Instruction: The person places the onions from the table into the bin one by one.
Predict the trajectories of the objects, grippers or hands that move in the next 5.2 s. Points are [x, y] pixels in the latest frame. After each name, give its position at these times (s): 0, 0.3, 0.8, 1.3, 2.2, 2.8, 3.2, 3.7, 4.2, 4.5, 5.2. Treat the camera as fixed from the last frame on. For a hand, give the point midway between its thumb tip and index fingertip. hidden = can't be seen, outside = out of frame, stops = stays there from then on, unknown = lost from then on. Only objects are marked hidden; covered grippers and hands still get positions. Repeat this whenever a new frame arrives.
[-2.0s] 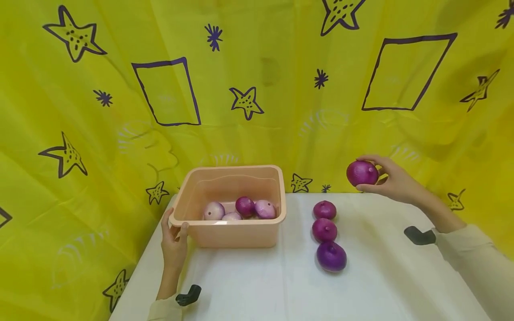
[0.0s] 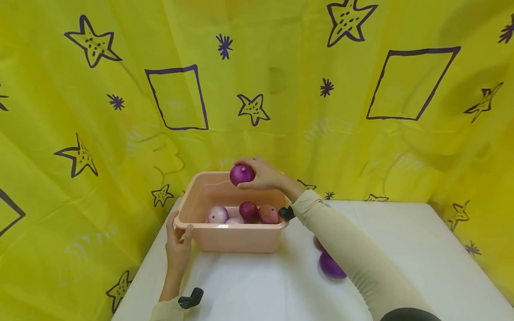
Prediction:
magenta onion: [242, 176] [241, 177] [237, 216] stops
magenta onion: [328, 216] [328, 216] [328, 216] [328, 216] [328, 216] [328, 216] [328, 216] [328, 216] [328, 217] [331, 216] [345, 194]
right hand: [240, 177] [238, 180] [237, 178] [249, 177] [299, 185] [325, 201] [333, 213] [333, 217] [333, 218] [335, 218] [348, 196]

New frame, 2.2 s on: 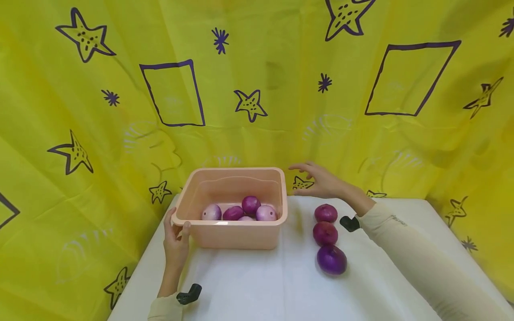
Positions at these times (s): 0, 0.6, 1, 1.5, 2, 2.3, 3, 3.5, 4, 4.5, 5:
magenta onion: [325, 213] [325, 213] [325, 213] [326, 213] [326, 213] [328, 213] [342, 191] [344, 172] [330, 167] [293, 164] [258, 167]
right hand: [296, 182] [322, 197] [330, 209] [331, 213] [330, 214] [332, 214] [346, 193] [349, 174] [334, 169] [296, 166] [260, 170]

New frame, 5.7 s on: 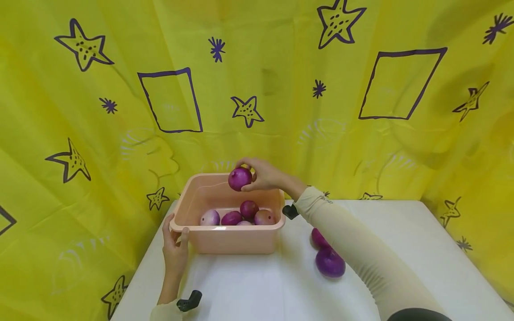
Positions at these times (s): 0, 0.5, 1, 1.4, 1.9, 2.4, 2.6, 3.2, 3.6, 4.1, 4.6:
magenta onion: [240, 179] [239, 213] stops
magenta onion: [320, 238] [320, 238] [320, 238] [320, 238] [320, 238] [320, 238] [323, 236] [323, 235] [324, 234] [323, 211] [321, 181]
right hand: [243, 181] [242, 179] [266, 182] [296, 196] [321, 217] [327, 233] [327, 234] [328, 235] [327, 234] [326, 212] [326, 183]

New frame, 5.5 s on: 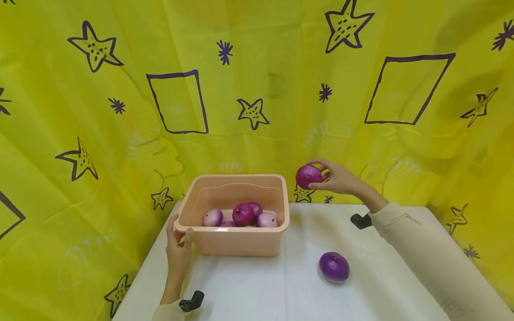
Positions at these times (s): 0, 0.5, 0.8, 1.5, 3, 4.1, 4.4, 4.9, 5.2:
magenta onion: [309, 177] [267, 176] [248, 180] [240, 185] [227, 210] stops
right hand: [312, 177] [269, 177] [250, 180] [241, 185] [291, 191] [333, 241] [337, 259] [338, 265] [338, 265]

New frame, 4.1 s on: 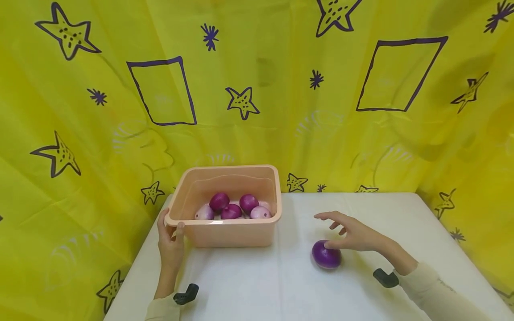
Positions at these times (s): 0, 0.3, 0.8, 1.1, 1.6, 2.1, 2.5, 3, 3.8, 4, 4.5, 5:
dark purple onion: [326, 254] [326, 254] [326, 254] [326, 253] [325, 230] [322, 186] [317, 168] [306, 164] [249, 162] [241, 164] [236, 169] [237, 179]
right hand: [325, 231] [329, 247] [330, 253] [330, 253] [328, 230] [325, 189] [320, 170] [308, 165] [250, 164] [242, 166] [237, 170] [238, 169]

